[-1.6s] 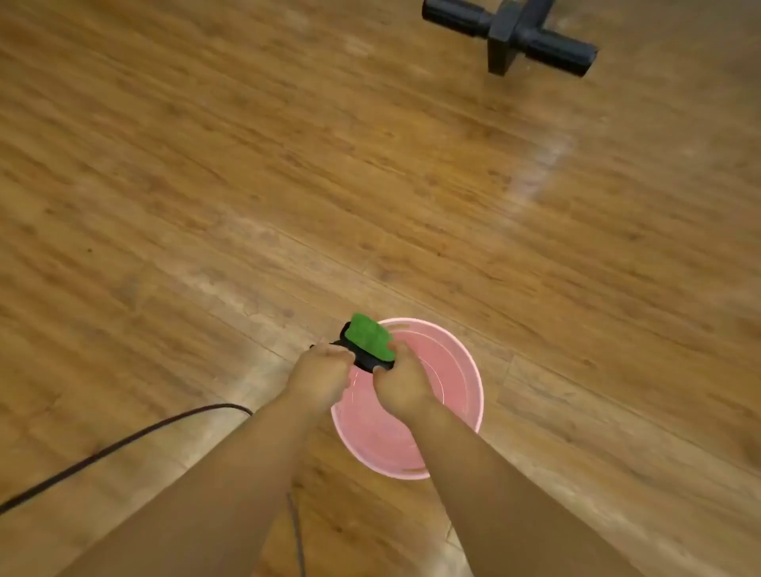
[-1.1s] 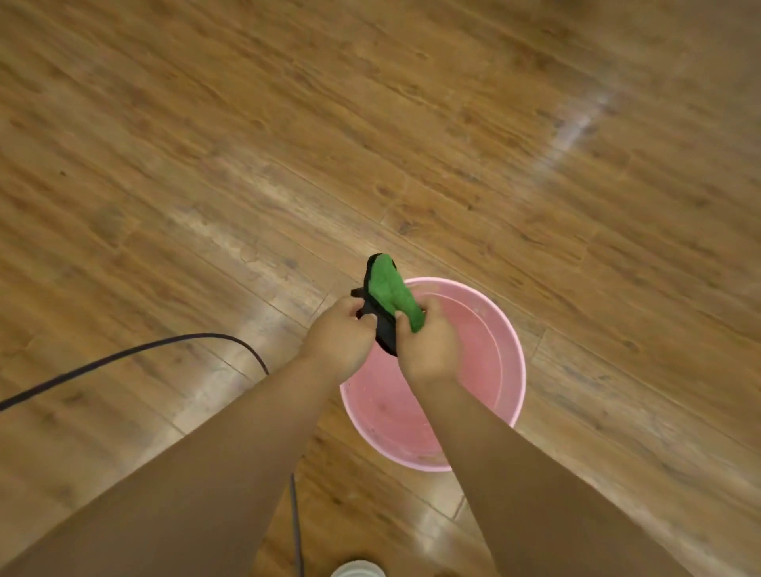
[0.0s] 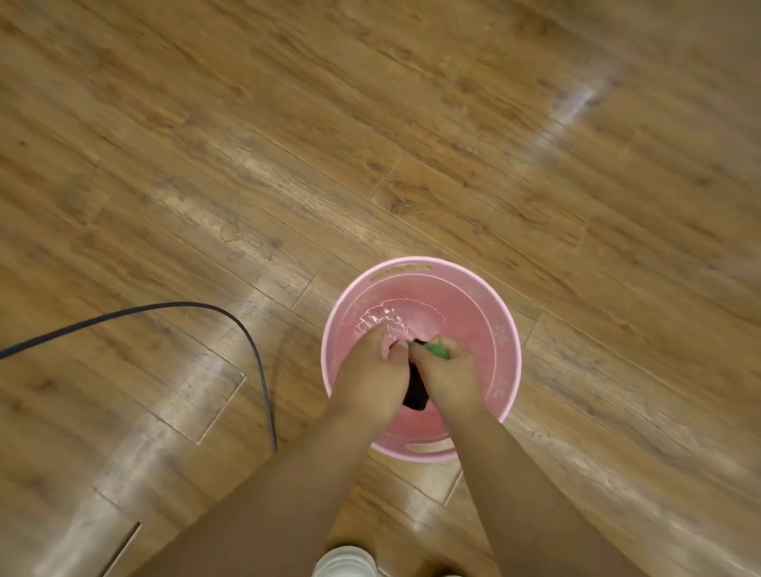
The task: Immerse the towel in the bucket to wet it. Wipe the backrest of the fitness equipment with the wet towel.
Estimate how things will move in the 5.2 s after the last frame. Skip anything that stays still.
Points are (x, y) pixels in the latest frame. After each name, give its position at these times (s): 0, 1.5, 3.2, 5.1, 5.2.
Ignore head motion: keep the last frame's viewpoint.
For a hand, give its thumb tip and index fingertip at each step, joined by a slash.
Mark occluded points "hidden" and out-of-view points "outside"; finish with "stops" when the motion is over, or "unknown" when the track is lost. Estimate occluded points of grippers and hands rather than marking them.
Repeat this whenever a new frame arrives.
green towel with black trim: (419, 375) (419, 405) (479, 388) hidden hidden
left hand: (396, 337)/(395, 317) (366, 288)/(407, 281) (483, 280)/(495, 336) unknown
right hand: (407, 349)/(422, 365) (403, 308)/(380, 314) (558, 313)/(475, 296) unknown

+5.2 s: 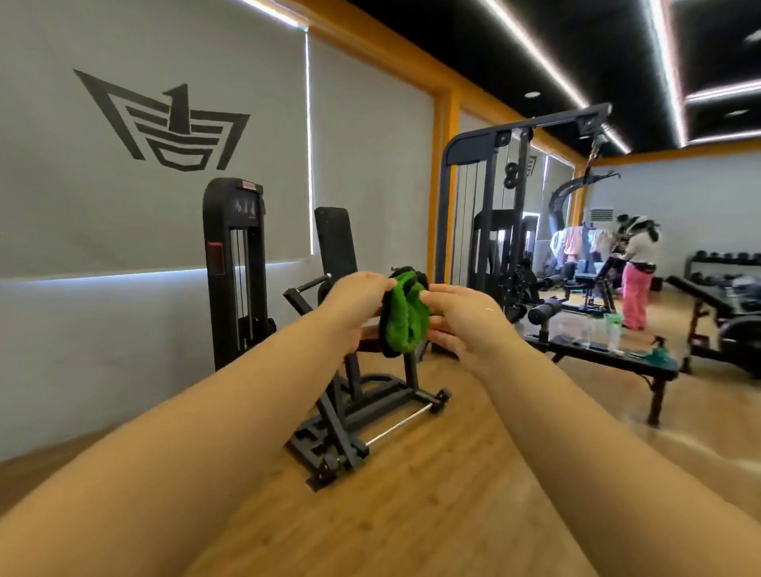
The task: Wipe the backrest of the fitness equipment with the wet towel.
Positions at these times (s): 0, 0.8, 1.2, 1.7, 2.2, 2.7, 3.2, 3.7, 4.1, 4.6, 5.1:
green towel with black trim: (404, 313) (403, 267) (403, 278) (406, 262) (400, 257) (388, 254) (376, 250) (362, 244) stops
left hand: (395, 285)/(405, 285) (389, 238)/(402, 239) (380, 246)/(380, 247) (382, 255)/(389, 255) (390, 260)/(385, 259) (378, 248)/(378, 251) (367, 245)/(366, 246) (354, 238)/(355, 238) stops
right hand: (417, 296)/(416, 289) (409, 268)/(413, 274) (431, 253)/(423, 256) (422, 241)/(414, 237) (409, 249)/(407, 241) (396, 247)/(402, 250) (380, 245)/(379, 245) (364, 239)/(364, 240) stops

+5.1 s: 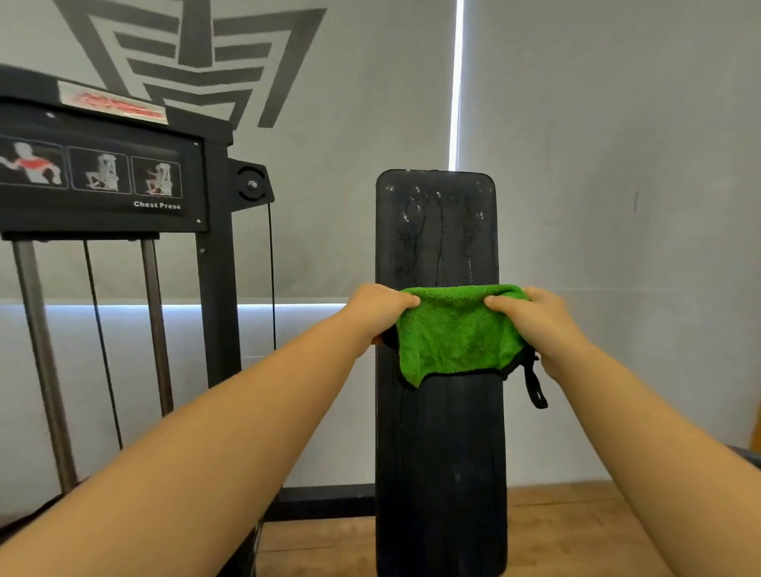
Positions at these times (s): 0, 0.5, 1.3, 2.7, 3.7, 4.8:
green towel with black trim: (459, 332) (457, 314) (455, 304) (471, 172) (432, 169) (475, 175)
left hand: (419, 298)/(414, 303) (421, 284)/(417, 290) (432, 271)/(435, 275) (441, 237)/(423, 206) (438, 244)/(424, 209) (439, 248)/(426, 207)
right hand: (485, 299)/(488, 302) (482, 282)/(487, 284) (461, 280)/(459, 291) (459, 182)/(476, 168) (433, 179)/(428, 165) (467, 187)/(469, 167)

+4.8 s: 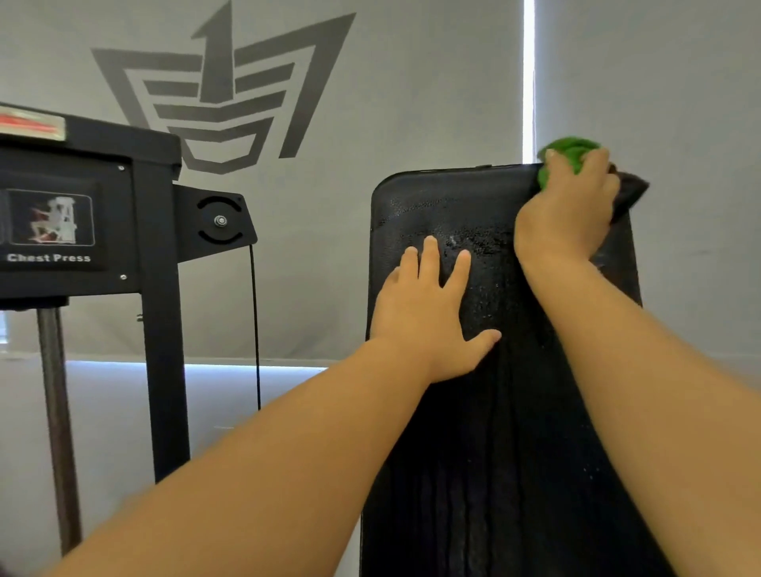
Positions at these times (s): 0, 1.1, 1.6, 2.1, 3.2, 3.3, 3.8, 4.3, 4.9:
green towel with black trim: (575, 164) (377, 228) (370, 196) (394, 213) (474, 288) (496, 226) (535, 311) (582, 174) (610, 285)
left hand: (499, 325)/(467, 238) (449, 359)/(408, 283) (443, 375)/(409, 296) (441, 362)/(410, 302) (445, 364)/(403, 342) (446, 355)/(407, 350) (435, 370)/(406, 353) (435, 376)/(405, 354) (445, 354)/(409, 328)
right hand: (559, 192)/(560, 151) (369, 243)/(370, 224) (381, 209)/(372, 179) (412, 217)/(400, 186) (488, 318)/(477, 300) (520, 233)/(502, 216) (547, 348)/(534, 317) (610, 184)/(590, 155) (634, 308)/(605, 273)

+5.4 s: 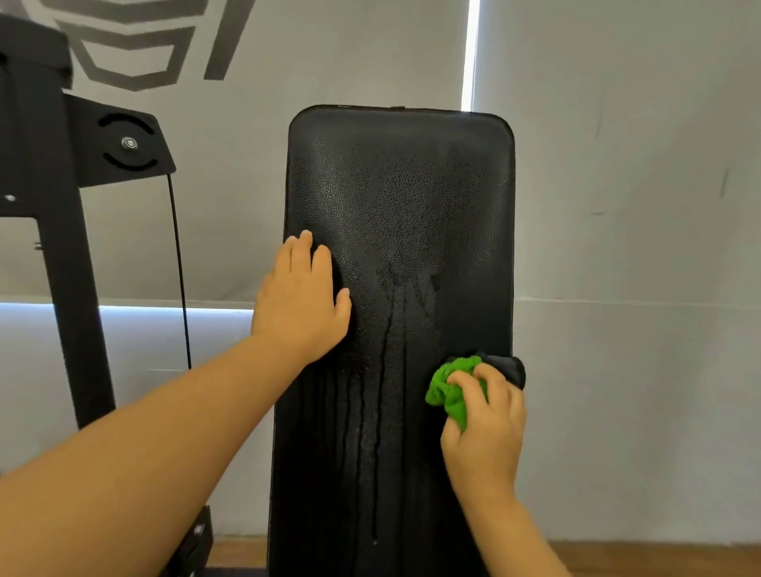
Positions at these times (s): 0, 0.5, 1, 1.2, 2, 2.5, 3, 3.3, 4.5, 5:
green towel with black trim: (461, 382) (425, 268) (391, 265) (378, 250) (311, 231) (302, 213) (307, 304) (305, 284) (314, 401) (363, 423)
left hand: (343, 285)/(320, 246) (319, 306)/(312, 278) (315, 335)/(310, 307) (309, 328)/(302, 318) (315, 326)/(283, 357) (300, 339)/(291, 290) (277, 336)/(290, 309) (252, 285)/(256, 266) (299, 281)/(312, 256) (342, 332)/(357, 313)
right hand: (459, 403)/(451, 378) (430, 294)/(424, 268) (397, 283)/(390, 267) (384, 280)/(383, 252) (327, 260)/(317, 234) (320, 226)/(313, 201) (324, 324)/(308, 298) (319, 297)/(308, 282) (323, 423)/(310, 396) (367, 453)/(360, 420)

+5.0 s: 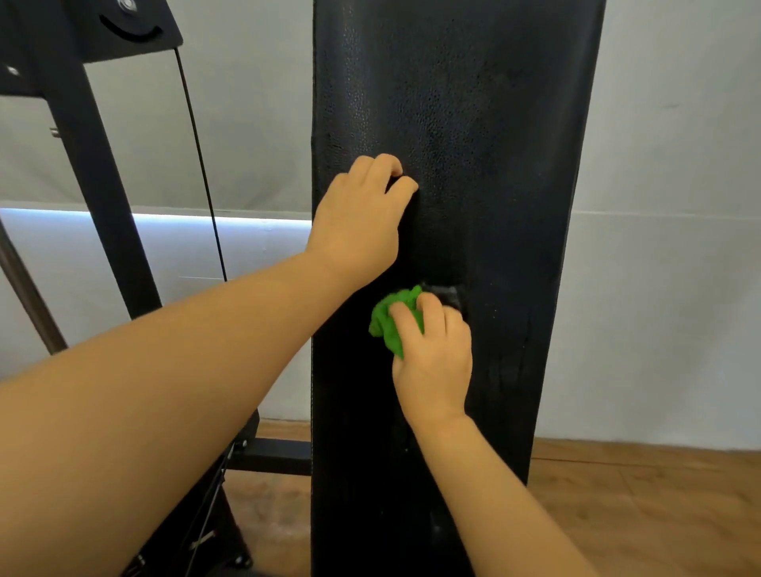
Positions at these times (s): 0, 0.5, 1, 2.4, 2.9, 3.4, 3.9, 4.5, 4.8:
green towel with black trim: (401, 314) (476, 196) (472, 371) (447, 432) (429, 278) (399, 380) (383, 288) (323, 428) (322, 325)
left hand: (384, 214)/(398, 198) (391, 213)/(397, 203) (386, 206)/(396, 196) (380, 211)/(393, 191) (384, 199)/(404, 173) (383, 196)/(405, 166) (382, 194)/(409, 162) (380, 187)/(409, 157) (382, 187)/(411, 154)
right hand: (404, 342)/(399, 310) (490, 222)/(476, 195) (472, 393)/(464, 360) (443, 455)/(439, 419) (431, 298)/(423, 271) (397, 399)/(393, 375) (383, 304)/(379, 283) (312, 460)/(313, 429) (327, 339)/(317, 319)

